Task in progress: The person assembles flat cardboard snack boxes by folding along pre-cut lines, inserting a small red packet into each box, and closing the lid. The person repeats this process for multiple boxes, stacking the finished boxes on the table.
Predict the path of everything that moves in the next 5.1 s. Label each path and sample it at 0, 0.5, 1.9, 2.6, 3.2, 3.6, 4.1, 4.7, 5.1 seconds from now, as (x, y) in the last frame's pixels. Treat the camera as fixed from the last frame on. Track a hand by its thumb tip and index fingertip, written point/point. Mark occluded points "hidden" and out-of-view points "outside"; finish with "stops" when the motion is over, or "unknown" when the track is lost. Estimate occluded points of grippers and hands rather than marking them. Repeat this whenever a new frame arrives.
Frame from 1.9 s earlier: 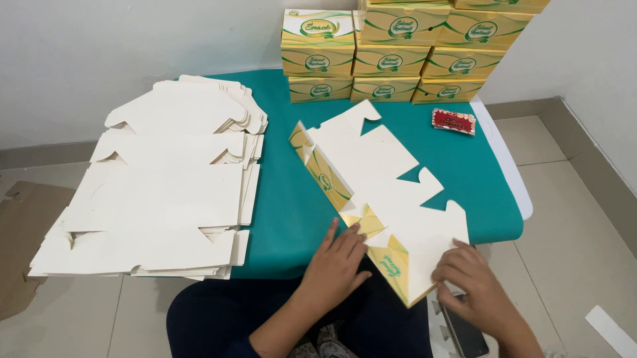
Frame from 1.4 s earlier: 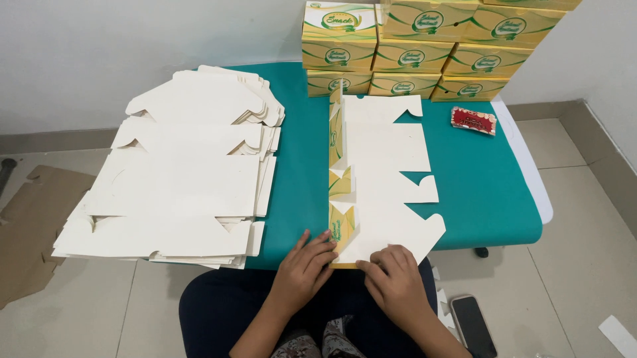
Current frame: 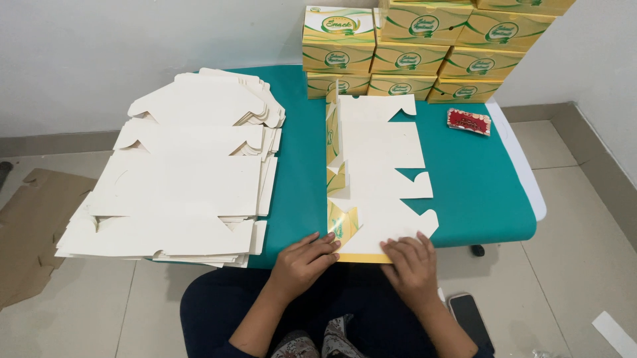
yellow and white cardboard snack box: (379, 179) (397, 205) (397, 185) (397, 186) (398, 186) (397, 185) stops
left hand: (335, 256)/(336, 255) (301, 253)/(303, 245) (309, 226)/(307, 216) (311, 232)/(306, 214) (310, 233)/(305, 214) (356, 237)/(359, 206) (371, 250)/(354, 213) (374, 256)/(361, 214) (371, 255)/(361, 214)
right hand: (380, 257)/(384, 245) (384, 287)/(381, 269) (315, 224)/(308, 216) (343, 218)/(340, 208) (361, 223)/(350, 213) (360, 251)/(351, 220) (382, 210)/(387, 189) (371, 222)/(365, 213) (380, 227)/(372, 218)

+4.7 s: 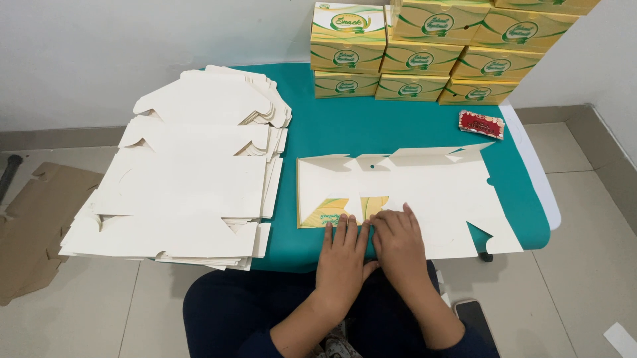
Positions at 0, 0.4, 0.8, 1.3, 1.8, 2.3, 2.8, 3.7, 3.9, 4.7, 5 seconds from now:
yellow and white cardboard snack box: (404, 197) (403, 197) (403, 197) (403, 196) (401, 197) (392, 199) (393, 196) (392, 196) (391, 197) (391, 196) (383, 190)
left hand: (379, 264)/(367, 221) (376, 262)/(367, 220) (375, 262)/(366, 220) (377, 260)/(366, 221) (391, 245)/(401, 218) (384, 259)/(388, 223) (386, 262)/(392, 224) (385, 259)/(392, 225) (385, 256)/(392, 225) (428, 268)/(443, 229) (423, 256)/(436, 223)
right hand: (377, 229)/(371, 220) (387, 235)/(379, 226) (395, 233)/(385, 222) (388, 237)/(381, 224) (393, 241)/(385, 222) (434, 257)/(429, 234) (423, 221)/(425, 210) (446, 233)/(444, 227) (423, 232)/(422, 229) (442, 238)/(442, 228) (455, 271)/(460, 234)

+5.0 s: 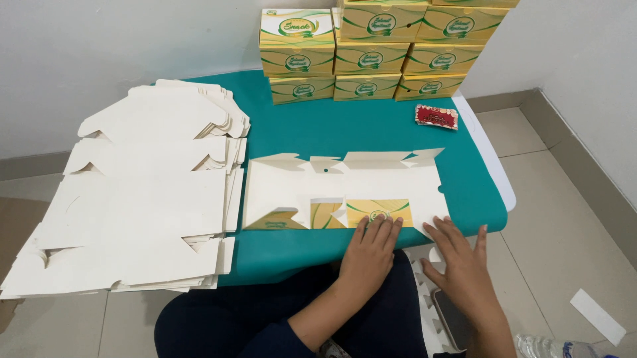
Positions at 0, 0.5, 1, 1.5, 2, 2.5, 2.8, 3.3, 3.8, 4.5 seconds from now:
yellow and white cardboard snack box: (348, 191) (347, 189) (342, 189) (343, 188) (345, 188) (341, 188) (339, 187) (337, 186) (335, 186) (332, 187)
left hand: (393, 252)/(400, 218) (399, 263)/(414, 226) (401, 262)/(410, 225) (409, 235)/(397, 190) (403, 199)/(382, 163) (377, 221)/(389, 208) (374, 218)/(381, 205) (375, 220)/(379, 210) (369, 216)/(375, 210) (357, 216)/(359, 201)
right hand: (423, 263)/(423, 226) (429, 227)/(453, 204) (433, 240)/(428, 230) (432, 242)/(426, 228) (441, 239)/(453, 215) (417, 225)/(423, 215) (414, 223)/(420, 213) (409, 221)/(404, 209) (404, 219)/(391, 206) (385, 221)/(386, 216)

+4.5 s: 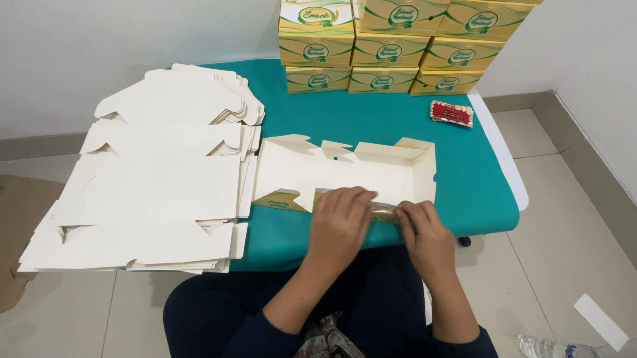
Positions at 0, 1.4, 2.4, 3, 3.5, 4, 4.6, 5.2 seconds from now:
yellow and white cardboard snack box: (347, 177) (370, 166) (365, 154) (371, 157) (379, 154) stops
left hand: (372, 207)/(375, 192) (383, 211)/(387, 208) (383, 227)/(373, 201) (307, 200)/(315, 192) (333, 205)/(334, 200) (338, 201)/(342, 193) (342, 201)/(346, 193) (343, 201)/(347, 193)
right hand: (398, 213)/(399, 209) (399, 214)/(399, 210) (401, 227)/(383, 211) (381, 195)/(374, 185) (407, 193)/(401, 188) (389, 189)/(384, 186) (369, 198)/(354, 185) (374, 198)/(360, 186)

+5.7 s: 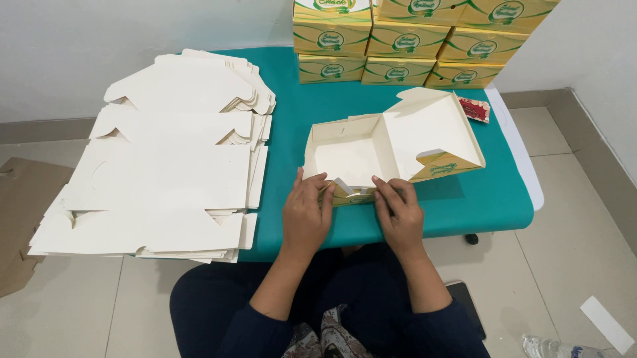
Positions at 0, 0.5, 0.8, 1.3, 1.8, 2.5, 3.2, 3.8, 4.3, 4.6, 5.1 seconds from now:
yellow and white cardboard snack box: (390, 150) (391, 147) (393, 147) (370, 161) (368, 163) (368, 160) (366, 161) (364, 160) stops
red thank-you card: (475, 109) (475, 109) (475, 109) (475, 109) (475, 109) (466, 103) (466, 105) (357, 177) (352, 197) (351, 199) (358, 200)
left hand: (334, 186)/(328, 187) (360, 191)/(356, 190) (362, 189)/(356, 193) (300, 159)/(303, 142) (328, 175)/(323, 150) (330, 177)/(323, 154) (329, 177)/(323, 154) (327, 180)/(321, 157) (327, 180)/(321, 157) (327, 180)/(321, 156) (322, 176)/(319, 154)
right hand: (380, 193)/(374, 179) (380, 191)/(374, 182) (374, 193)/(364, 182) (408, 181)/(399, 170) (406, 180)/(397, 165) (472, 116)/(469, 108) (472, 117)/(471, 114) (383, 179)/(369, 165) (367, 186)/(354, 179) (367, 187)/(350, 179) (445, 124)/(432, 119)

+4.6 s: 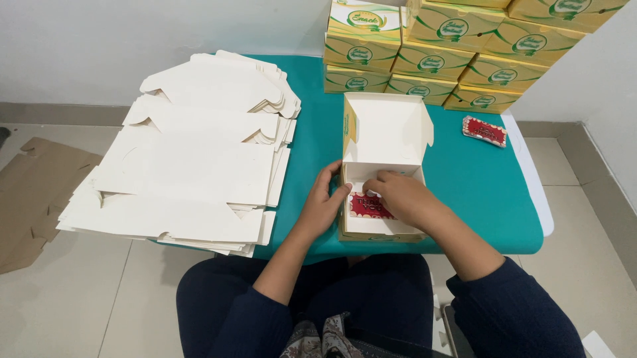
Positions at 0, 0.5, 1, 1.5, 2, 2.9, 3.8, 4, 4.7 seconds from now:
yellow and white cardboard snack box: (385, 170) (385, 174) (391, 173) (392, 174) (397, 186) (395, 199) (397, 202) stops
left hand: (351, 185)/(345, 162) (347, 181)/(344, 160) (351, 179)/(347, 157) (348, 176)/(347, 154) (369, 185)/(350, 148) (363, 195)/(353, 156) (356, 207)/(357, 164) (352, 210)/(358, 167) (360, 226)/(359, 212)
right hand: (385, 197)/(369, 187) (472, 142)/(460, 136) (458, 140)/(424, 134) (464, 129)/(417, 140) (441, 188)/(439, 150) (439, 208)/(435, 165) (433, 213)/(433, 167) (436, 214)/(434, 167) (446, 227)/(447, 214)

